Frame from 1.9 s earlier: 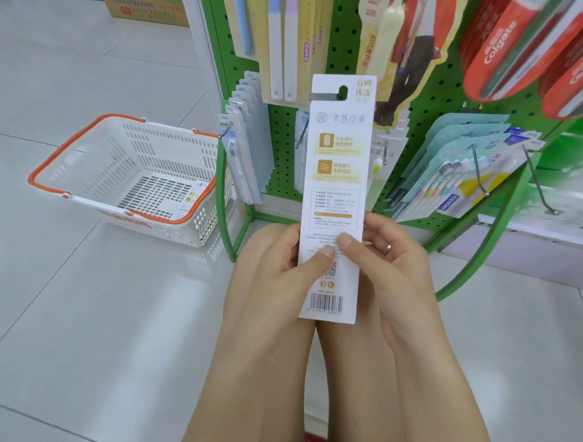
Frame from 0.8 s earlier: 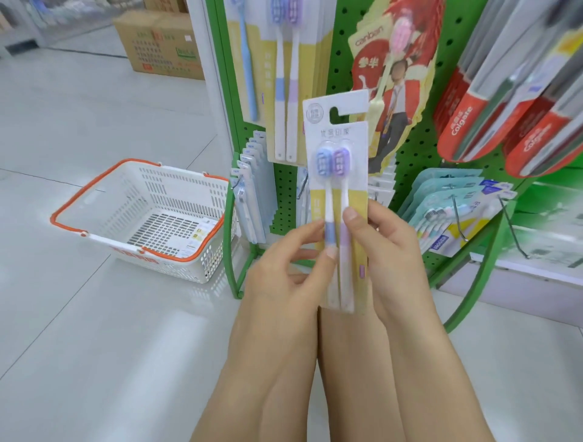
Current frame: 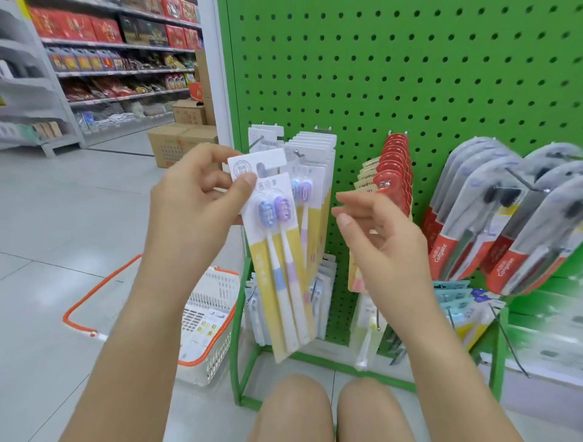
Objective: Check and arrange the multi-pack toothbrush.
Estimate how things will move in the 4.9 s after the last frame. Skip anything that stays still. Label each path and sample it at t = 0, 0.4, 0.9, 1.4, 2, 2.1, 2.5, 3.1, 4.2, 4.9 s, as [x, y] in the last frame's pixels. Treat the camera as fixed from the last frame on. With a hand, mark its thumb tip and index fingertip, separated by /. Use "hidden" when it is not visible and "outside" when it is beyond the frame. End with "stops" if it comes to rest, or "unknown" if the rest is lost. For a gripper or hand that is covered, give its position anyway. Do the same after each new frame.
white and yellow two-pack of toothbrushes: [279, 255] [250, 185] [271, 181] [280, 173] [274, 170] [274, 168] [302, 132] [304, 133] hidden hidden
left hand: [249, 172]/[248, 163] [219, 90]/[227, 72] [264, 113]/[265, 115] [285, 118]/[287, 117] [276, 115]/[273, 117] [277, 111]/[273, 114] [297, 124]/[293, 121] [299, 122]/[299, 122] [298, 158]/[296, 151] [295, 151]/[297, 145]
right hand: [341, 216]/[333, 196] [320, 141]/[323, 134] [329, 122]/[328, 126] [333, 131]/[322, 136] [304, 122]/[314, 146] [301, 118]/[312, 145] [314, 116]/[317, 139] [319, 118]/[320, 124] [310, 160]/[322, 155] [380, 115]/[380, 117]

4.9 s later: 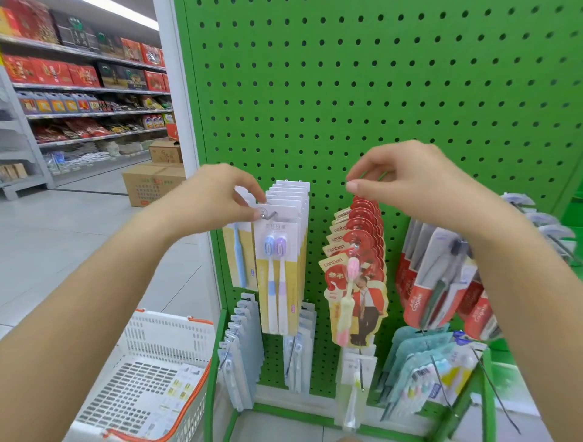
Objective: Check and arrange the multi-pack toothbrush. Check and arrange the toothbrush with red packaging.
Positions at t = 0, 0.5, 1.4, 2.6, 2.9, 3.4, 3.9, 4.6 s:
red Canban toothbrush pack: [353, 296] [354, 299] [357, 432] outside [369, 422] [359, 415] [379, 389] [384, 379]
left hand: [264, 212]/[265, 206] [334, 243]/[347, 223] [345, 389]/[353, 392] [350, 393]/[345, 415] [357, 403]/[352, 396] [359, 408]/[364, 416] [365, 441]/[352, 422] [355, 402]/[354, 386]
right hand: [343, 181]/[343, 182] [364, 259]/[363, 252] [363, 369]/[359, 380] [362, 386]/[356, 404] [382, 375]/[370, 382] [370, 377]/[380, 381] [410, 358]/[421, 370] [391, 376]/[384, 393]

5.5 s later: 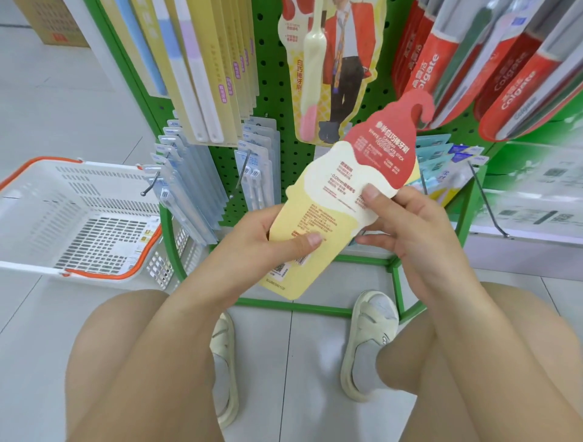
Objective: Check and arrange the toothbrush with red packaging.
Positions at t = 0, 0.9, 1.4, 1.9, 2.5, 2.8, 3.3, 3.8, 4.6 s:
red Canban toothbrush pack: [342, 196] [311, 256] [305, 252] [342, 238] [363, 222] [363, 105] [324, 75] [315, 67] [323, 57]
red Canban toothbrush pack: hidden hidden hidden hidden hidden hidden hidden outside [306, 232]
left hand: [331, 239]/[326, 223] [311, 221]/[310, 214] [308, 209]/[303, 205] [354, 237]/[348, 228] [344, 160]/[349, 154] outside outside outside [281, 150]/[286, 152]
right hand: [362, 189]/[356, 192] [331, 221]/[325, 219] [335, 205]/[340, 200] [355, 201]/[361, 238] [386, 148]/[373, 166] outside outside outside [328, 153]/[325, 151]

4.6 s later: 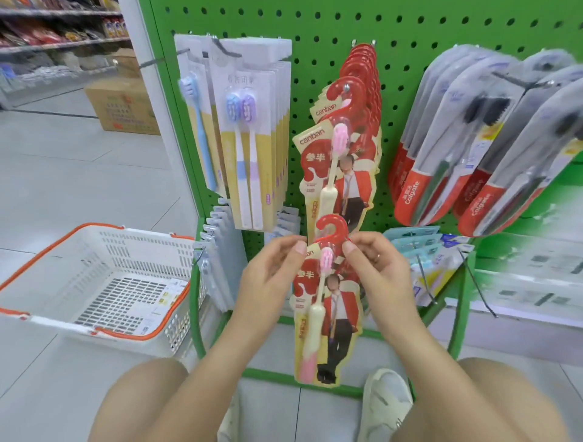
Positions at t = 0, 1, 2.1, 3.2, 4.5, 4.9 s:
red Canban toothbrush pack: [327, 305] [302, 321] [296, 303] [281, 263] [282, 303] [285, 308]
left hand: [311, 244]/[312, 243] [296, 272]/[294, 270] [293, 280]/[298, 273] [296, 289]/[289, 260] [282, 289]/[284, 278] [275, 275]/[290, 282]
right hand: [343, 246]/[341, 245] [304, 280]/[291, 278] [317, 268]/[311, 259] [299, 291]/[297, 309] [305, 306]/[293, 311] [303, 307]/[297, 307]

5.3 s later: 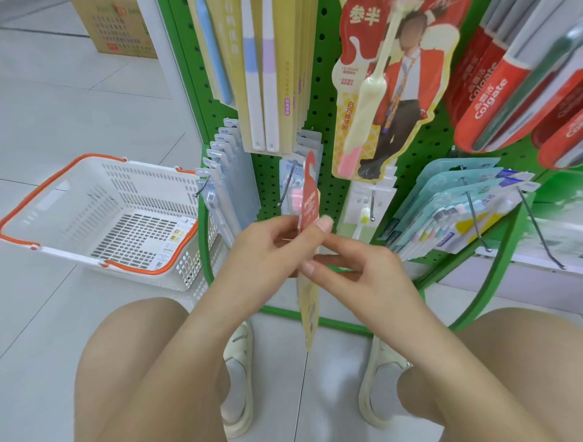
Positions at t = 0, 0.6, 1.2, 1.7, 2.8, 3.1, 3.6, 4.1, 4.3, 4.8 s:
red Canban toothbrush pack: [394, 80] [394, 80] [394, 80] [387, 84] [393, 86] [394, 84] [397, 73] [398, 67] stops
red Canban toothbrush pack: [309, 251] [319, 259] [526, 150] outside outside hidden hidden hidden hidden hidden
red Canban toothbrush pack: hidden hidden hidden hidden hidden outside [543, 0] [458, 205] [358, 239] [307, 257]
left hand: [331, 214]/[332, 239] [313, 199]/[301, 191] [503, 8]/[466, 12] outside outside outside outside [306, 54]/[326, 38] [290, 145]/[327, 169] [281, 200]/[291, 203]
right hand: [296, 266]/[300, 227] [343, 242]/[322, 243] outside outside outside outside outside [487, 111]/[471, 114] [367, 161]/[358, 166] [310, 216]/[306, 227]

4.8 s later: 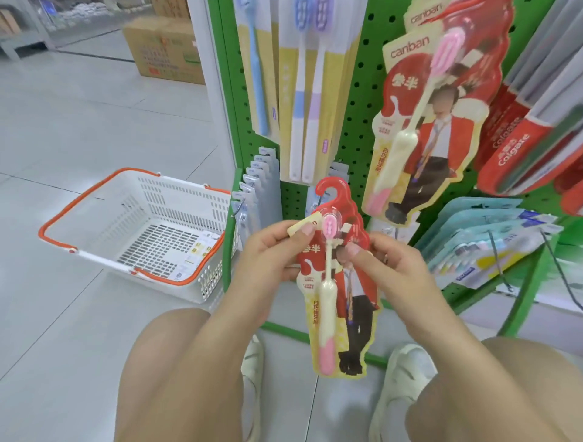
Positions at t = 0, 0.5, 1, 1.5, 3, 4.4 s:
red Canban toothbrush pack: [336, 283] [348, 295] [353, 302] [352, 301] [331, 252] [342, 271]
left hand: [315, 228]/[323, 231] [322, 227]/[315, 261] [321, 229]/[309, 267] [321, 229]/[318, 264] [327, 241]/[331, 246] [324, 240]/[331, 238]
right hand: [342, 246]/[336, 255] [347, 276]/[330, 265] [349, 275]/[334, 272] [345, 277]/[331, 266] [346, 275]/[364, 238] [360, 261]/[352, 249]

